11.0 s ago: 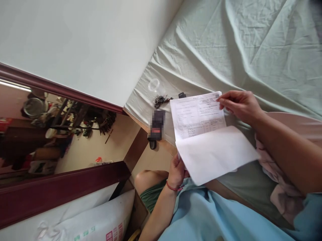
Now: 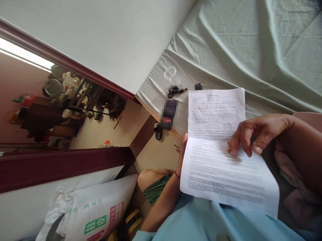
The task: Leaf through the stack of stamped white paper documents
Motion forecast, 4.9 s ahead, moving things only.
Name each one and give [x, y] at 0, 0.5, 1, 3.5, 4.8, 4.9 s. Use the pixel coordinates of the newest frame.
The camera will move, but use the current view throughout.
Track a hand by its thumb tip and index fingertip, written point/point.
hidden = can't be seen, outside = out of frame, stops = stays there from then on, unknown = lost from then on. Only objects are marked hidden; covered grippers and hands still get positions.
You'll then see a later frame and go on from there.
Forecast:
right hand: [260, 156]/[250, 159] [241, 94]/[241, 97] [240, 97]/[241, 91] [264, 75]/[245, 90] [279, 154]/[270, 158] [278, 151]/[269, 155]

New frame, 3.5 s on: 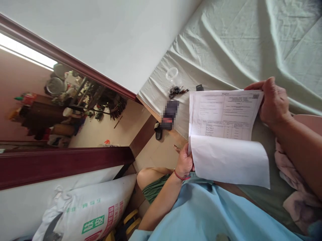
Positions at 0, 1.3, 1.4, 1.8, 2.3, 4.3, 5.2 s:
right hand: [265, 77]/[246, 92] [278, 153]/[270, 157] [278, 151]/[269, 154] [283, 146]/[266, 142] [248, 105]/[245, 106] [301, 154]/[279, 154] [295, 152]/[272, 152]

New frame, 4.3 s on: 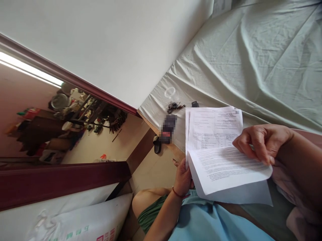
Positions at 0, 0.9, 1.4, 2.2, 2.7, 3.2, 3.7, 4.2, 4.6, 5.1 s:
stack of white paper documents: [215, 146] [215, 145] [215, 145] [211, 146] [197, 140] [207, 143] [208, 143] [213, 140] [221, 138] [218, 146]
left hand: [197, 162]/[198, 160] [197, 162]/[197, 158] [198, 162]/[197, 159] [194, 161]/[191, 162] [185, 163]/[182, 158] [190, 163]/[189, 164] [189, 163]/[189, 166] [193, 165]/[195, 163] [185, 141]/[187, 138] [194, 128]/[197, 129]
right hand: [285, 166]/[267, 167] [280, 164]/[262, 165] [267, 160]/[256, 159] [233, 112]/[234, 112] [226, 140]/[213, 128] [228, 120]/[232, 124] [225, 122]/[233, 126] [222, 118]/[222, 117] [227, 119]/[228, 119] [231, 117]/[234, 104]

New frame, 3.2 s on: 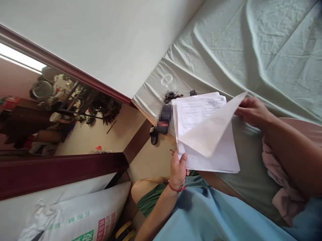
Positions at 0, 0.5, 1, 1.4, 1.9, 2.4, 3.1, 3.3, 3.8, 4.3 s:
stack of white paper documents: [205, 133] [205, 132] [211, 129] [218, 127] [215, 135] [220, 142] [225, 146] stops
left hand: [187, 152]/[186, 153] [187, 152]/[186, 155] [190, 154]/[192, 152] [183, 131]/[184, 128] [192, 117]/[195, 119] [198, 120]/[201, 121] [203, 124]/[204, 124] [205, 125]/[204, 124] stops
right hand: [227, 108]/[230, 113] [223, 111]/[231, 116] [221, 107]/[220, 106] [227, 108]/[227, 108] [230, 107]/[234, 93] [216, 105]/[213, 107] [207, 110]/[203, 109] [206, 111]/[202, 109] [207, 109]/[202, 113] [205, 110]/[202, 110]

